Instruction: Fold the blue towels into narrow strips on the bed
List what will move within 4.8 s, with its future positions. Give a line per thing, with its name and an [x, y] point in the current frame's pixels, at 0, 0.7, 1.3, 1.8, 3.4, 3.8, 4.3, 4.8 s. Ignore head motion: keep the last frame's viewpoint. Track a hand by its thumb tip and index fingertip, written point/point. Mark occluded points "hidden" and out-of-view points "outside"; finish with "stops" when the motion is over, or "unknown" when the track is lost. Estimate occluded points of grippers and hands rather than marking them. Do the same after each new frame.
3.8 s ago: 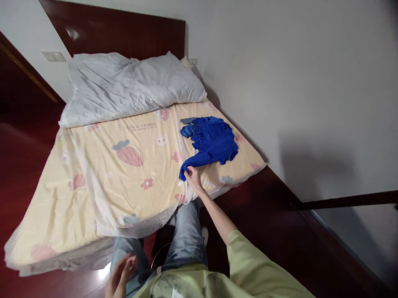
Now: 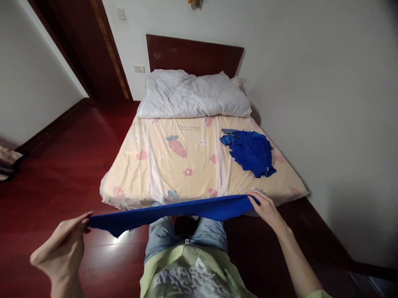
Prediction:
blue towel: [177, 211] [186, 192] [185, 198] [185, 152] [184, 178] [183, 178] [182, 173] [182, 171]
left hand: [90, 217]/[87, 213] [86, 182]/[77, 180] [83, 188]/[74, 181] [109, 124]/[108, 130] [144, 159]/[145, 158] [143, 156]/[141, 157] [153, 159]/[148, 153] [151, 171]/[146, 165]
right hand: [250, 197]/[245, 196] [269, 187]/[264, 186] [276, 182]/[272, 181] [250, 138]/[249, 138] [220, 160]/[219, 157] [222, 158]/[222, 158] [212, 159]/[214, 155] [217, 170]/[219, 164]

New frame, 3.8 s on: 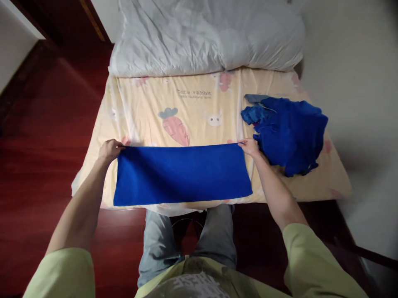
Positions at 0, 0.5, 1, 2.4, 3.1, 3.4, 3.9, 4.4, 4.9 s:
left hand: [123, 146]/[121, 147] [138, 150]/[131, 141] [136, 171]/[129, 161] [161, 238]/[163, 228] [161, 238]/[164, 230] [167, 212]/[171, 207] [184, 145]/[186, 141] [183, 139]/[183, 139] [183, 139]/[184, 139]
right hand: [238, 144]/[238, 143] [224, 148]/[227, 141] [230, 165]/[233, 156] [187, 197]/[187, 197] [188, 191]/[184, 189] stops

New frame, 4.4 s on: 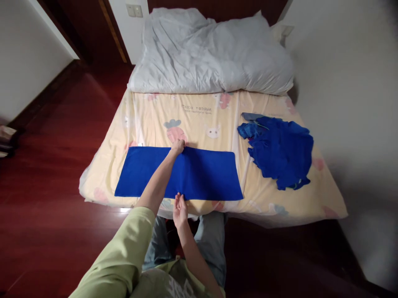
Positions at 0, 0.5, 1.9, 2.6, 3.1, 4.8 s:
blue towel: [181, 173] [182, 172] [166, 226] outside [184, 176] [182, 181]
left hand: [184, 147]/[184, 147] [184, 147]/[185, 147] [42, 164]/[61, 148] [87, 290]/[105, 254] [72, 147]/[95, 131] [156, 205]/[153, 204]
right hand: [182, 195]/[181, 195] [182, 195]/[181, 193] [322, 216]/[276, 199] [289, 287]/[275, 262] [300, 143]/[276, 148] [207, 204]/[210, 208]

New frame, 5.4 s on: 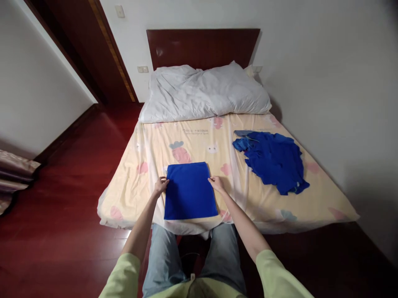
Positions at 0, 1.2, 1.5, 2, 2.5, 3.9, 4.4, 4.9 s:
blue towel: [190, 190] [190, 190] [189, 182] stops
left hand: [170, 179]/[167, 178] [170, 165]/[169, 165] [172, 160]/[172, 154] [182, 189]/[183, 180] [170, 212]/[174, 204] [168, 202]/[172, 200] [166, 199]/[168, 199] [168, 199]/[169, 199]
right hand: [208, 179]/[209, 182] [206, 162]/[205, 162] [203, 158]/[202, 154] [197, 186]/[194, 176] [210, 209]/[204, 201] [218, 204]/[211, 196] [216, 197]/[215, 198] [215, 195]/[215, 195]

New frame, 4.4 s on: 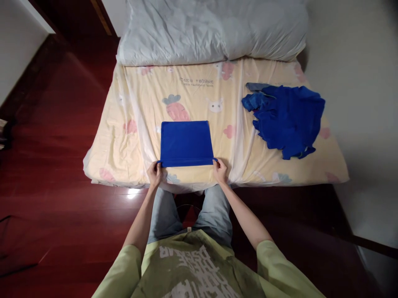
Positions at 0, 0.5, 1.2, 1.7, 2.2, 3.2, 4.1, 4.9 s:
left hand: [159, 162]/[161, 162] [161, 162]/[162, 161] [162, 161]/[163, 161] [162, 164]/[166, 161] [168, 168]/[167, 160] [159, 162]/[159, 161] stops

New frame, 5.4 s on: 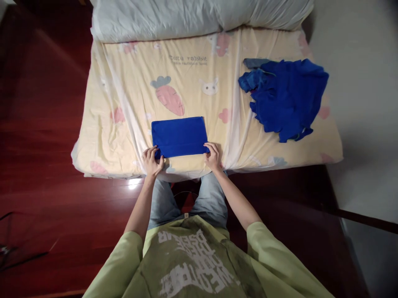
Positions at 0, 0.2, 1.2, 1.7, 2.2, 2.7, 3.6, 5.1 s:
blue towel: [180, 137] [179, 137] [181, 142] [180, 142] [181, 142] [181, 142] [182, 145] [183, 148]
left hand: [162, 156]/[160, 149] [164, 158]/[160, 148] [153, 152]/[152, 149] [154, 152]/[153, 150] stops

